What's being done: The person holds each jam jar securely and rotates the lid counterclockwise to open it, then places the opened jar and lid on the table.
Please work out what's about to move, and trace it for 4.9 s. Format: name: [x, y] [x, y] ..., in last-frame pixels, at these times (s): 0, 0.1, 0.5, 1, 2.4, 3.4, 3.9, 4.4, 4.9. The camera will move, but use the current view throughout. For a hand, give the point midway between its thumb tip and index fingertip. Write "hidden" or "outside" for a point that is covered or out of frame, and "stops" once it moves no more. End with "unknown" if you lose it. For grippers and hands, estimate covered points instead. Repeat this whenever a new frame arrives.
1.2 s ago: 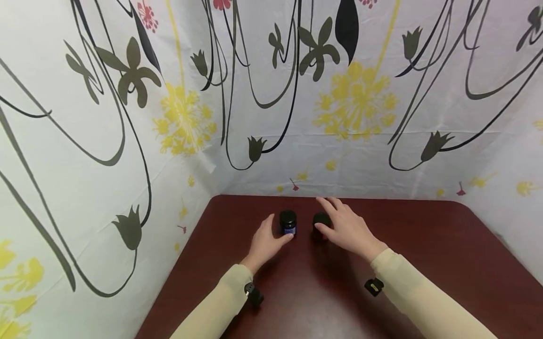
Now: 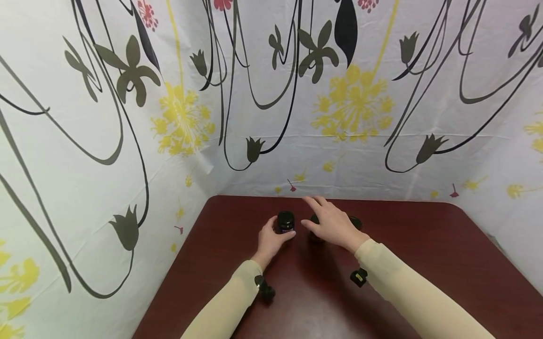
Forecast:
black jar lid with white underside: [286, 217] [286, 217] [285, 217] [285, 217] [285, 217] [293, 213] [299, 221] stops
left hand: [291, 223] [291, 223] [293, 225] [293, 225] [292, 223] [297, 219] [305, 223] stops

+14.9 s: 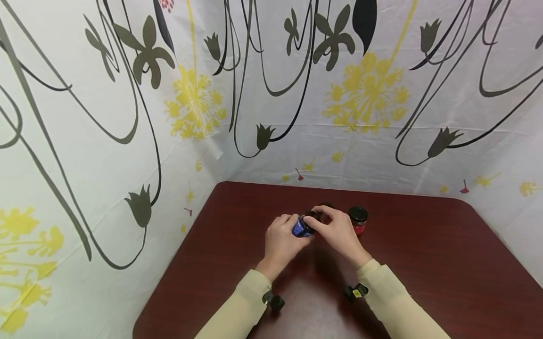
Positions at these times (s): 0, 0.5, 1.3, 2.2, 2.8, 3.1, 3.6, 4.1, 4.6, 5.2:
small jam jar with blue label: [301, 227] [301, 228] [301, 228] [302, 229] [305, 233] [305, 234] [305, 234] [304, 237] stops
black jar lid with white underside: [310, 220] [310, 220] [310, 220] [309, 220] [312, 225] [312, 227] [313, 229] stops
left hand: [313, 229] [313, 229] [313, 229] [313, 229] [315, 232] [316, 233] [316, 234] [314, 237] stops

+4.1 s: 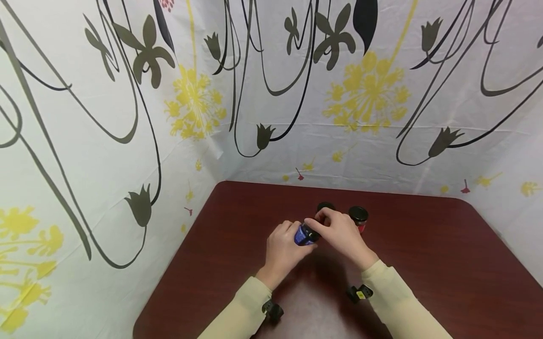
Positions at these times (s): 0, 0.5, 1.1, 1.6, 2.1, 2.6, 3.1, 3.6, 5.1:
small jam jar with blue label: [304, 236] [303, 237] [303, 239] [302, 239] [301, 240] [300, 238] [294, 237] [288, 236] [270, 235]
black jar lid with white underside: [311, 231] [312, 231] [311, 232] [310, 232] [315, 227] [321, 226] [325, 228] [335, 234] [365, 249]
left hand: [314, 237] [314, 238] [314, 240] [314, 241] [314, 241] [309, 239] [304, 238] [297, 237] [280, 237]
right hand: [316, 222] [315, 223] [314, 225] [314, 227] [318, 223] [322, 225] [327, 228] [334, 234] [373, 252]

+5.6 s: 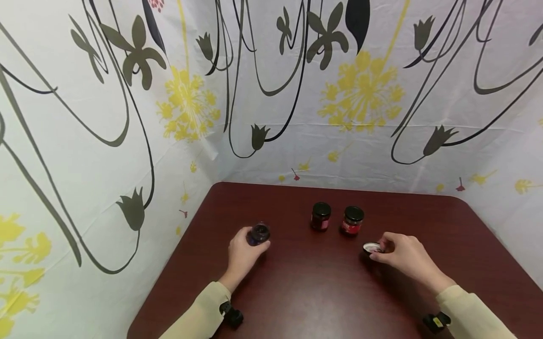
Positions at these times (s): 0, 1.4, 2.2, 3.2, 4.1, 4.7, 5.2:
small jam jar with blue label: [258, 235] [241, 231] [238, 232] [239, 233] stops
black jar lid with white underside: [372, 249] [417, 257] [419, 261] stops
left hand: [268, 236] [250, 232] [248, 232] [248, 231] [245, 221] [243, 215] [245, 211]
right hand: [382, 253] [419, 257] [421, 260] [421, 262] [415, 243] [406, 233] [401, 225]

